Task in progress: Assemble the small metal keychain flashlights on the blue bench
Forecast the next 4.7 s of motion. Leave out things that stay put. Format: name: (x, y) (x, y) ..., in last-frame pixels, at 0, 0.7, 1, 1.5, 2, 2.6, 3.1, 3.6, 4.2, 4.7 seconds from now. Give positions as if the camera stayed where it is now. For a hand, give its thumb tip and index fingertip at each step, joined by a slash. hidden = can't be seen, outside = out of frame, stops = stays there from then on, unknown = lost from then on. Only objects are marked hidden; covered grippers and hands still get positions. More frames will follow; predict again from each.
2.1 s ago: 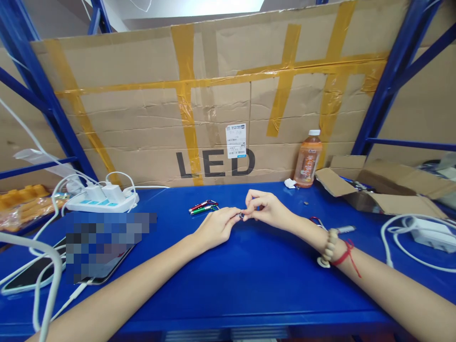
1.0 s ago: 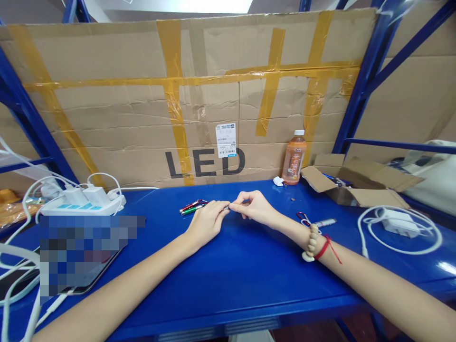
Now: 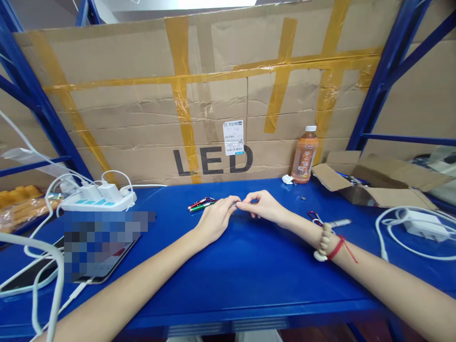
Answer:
left hand: (235, 206)/(241, 204) (234, 205)/(239, 204) (235, 206)/(241, 207) (237, 207)/(243, 206) (238, 207)/(244, 206) (237, 207)/(244, 203) (235, 204)/(242, 202) (236, 208)/(241, 209) (238, 212)/(240, 215) (237, 212)/(237, 215)
right hand: (234, 205)/(243, 209) (241, 204)/(237, 200) (240, 205)/(240, 202) (241, 206)/(244, 207) (242, 207)/(245, 208) (238, 206)/(240, 202) (239, 204)/(239, 201) (241, 207)/(241, 209) (243, 209)/(244, 214) (239, 211)/(246, 215)

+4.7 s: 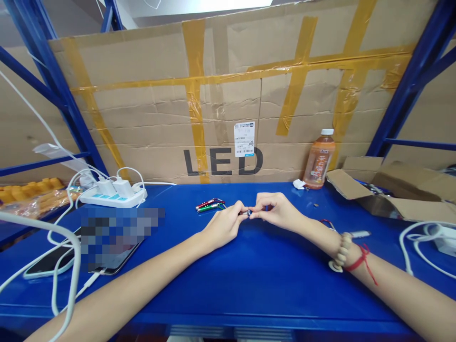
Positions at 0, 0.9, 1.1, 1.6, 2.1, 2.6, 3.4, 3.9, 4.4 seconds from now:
small flashlight end cap: (249, 213) (302, 207) (314, 210) stops
small flashlight end cap: hidden hidden hidden hidden hidden (294, 192) (249, 201) stops
left hand: (246, 215)/(245, 218) (248, 212)/(249, 209) (249, 211)/(249, 208) (248, 211)/(249, 208) (249, 211)/(250, 208) (248, 211)/(249, 208) (246, 208)/(247, 213) (246, 209)/(254, 206) (246, 208)/(252, 207)
right hand: (248, 214)/(254, 218) (297, 205)/(302, 206) (307, 198)/(304, 195) (319, 186)/(312, 185) (308, 195)/(302, 194) (296, 195)/(293, 192) (250, 206)/(245, 195) (250, 206)/(246, 195) (248, 207)/(248, 200)

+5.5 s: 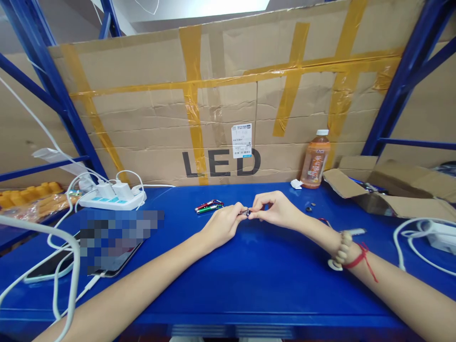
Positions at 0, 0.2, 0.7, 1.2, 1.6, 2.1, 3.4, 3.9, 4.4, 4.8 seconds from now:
small metal flashlight body: (244, 213) (242, 210) (242, 208) (242, 205) (240, 204) (233, 203) (239, 208) (240, 207) (234, 203) (234, 205)
small flashlight end cap: (248, 213) (246, 210) (245, 207) (246, 204) (244, 204) (245, 239) (243, 219) (240, 226) (238, 213) (245, 201)
left hand: (245, 215)/(246, 218) (244, 212)/(244, 215) (245, 211)/(248, 211) (242, 208)/(248, 205) (240, 206)/(245, 207) (238, 203)/(243, 201) (242, 208)/(245, 206) (242, 208)/(245, 206) (237, 204)/(238, 202) (241, 207)/(239, 205)
right hand: (247, 216)/(255, 217) (243, 214)/(252, 216) (244, 209)/(251, 214) (245, 205)/(249, 201) (245, 207)/(245, 206) (243, 248)/(239, 238) (246, 221)/(242, 222) (241, 226)/(242, 227) (237, 213)/(240, 214) (243, 199)/(245, 202)

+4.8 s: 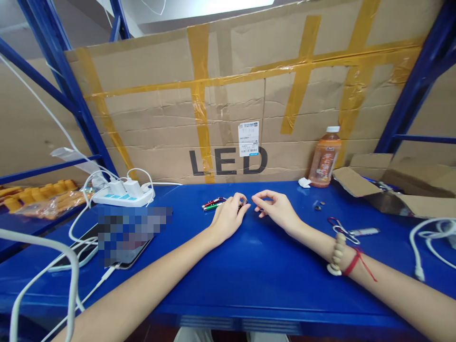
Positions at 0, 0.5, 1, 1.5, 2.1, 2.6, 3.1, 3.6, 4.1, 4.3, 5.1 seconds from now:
small metal flashlight body: (242, 202) (244, 204) (247, 202) (246, 202) (245, 199) (249, 200) (250, 205) stops
small flashlight end cap: (253, 199) (250, 199) (251, 200) (250, 200) (249, 197) (252, 199) (253, 203) stops
left hand: (249, 205)/(247, 202) (251, 205)/(249, 207) (249, 204)/(251, 205) (249, 204)/(253, 201) (246, 201)/(251, 201) (247, 203)/(253, 200) (251, 207)/(255, 208) (253, 210)/(258, 211) (252, 211)/(255, 212) (251, 210)/(254, 211) (252, 208)/(258, 205)
right hand: (251, 197)/(253, 200) (251, 197)/(251, 199) (251, 199)/(249, 201) (251, 201)/(251, 205) (250, 199)/(249, 196) (251, 202)/(251, 206) (253, 206)/(255, 209) (253, 212)/(259, 215) (253, 212)/(261, 217) (251, 210)/(259, 215) (249, 210)/(257, 213)

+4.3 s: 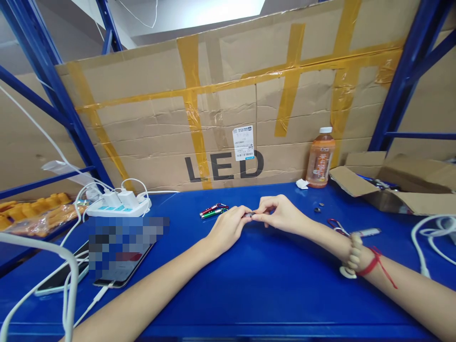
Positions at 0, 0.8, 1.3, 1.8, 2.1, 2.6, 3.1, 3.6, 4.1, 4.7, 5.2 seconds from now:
right hand: (249, 217)/(257, 222) (247, 216)/(255, 219) (245, 216)/(253, 218) (245, 210)/(254, 218) (247, 207)/(253, 211) (252, 212)/(252, 212) (254, 216)/(258, 218) (252, 218)/(258, 221) (249, 217)/(258, 219) (247, 216)/(255, 216) (251, 211)/(254, 215)

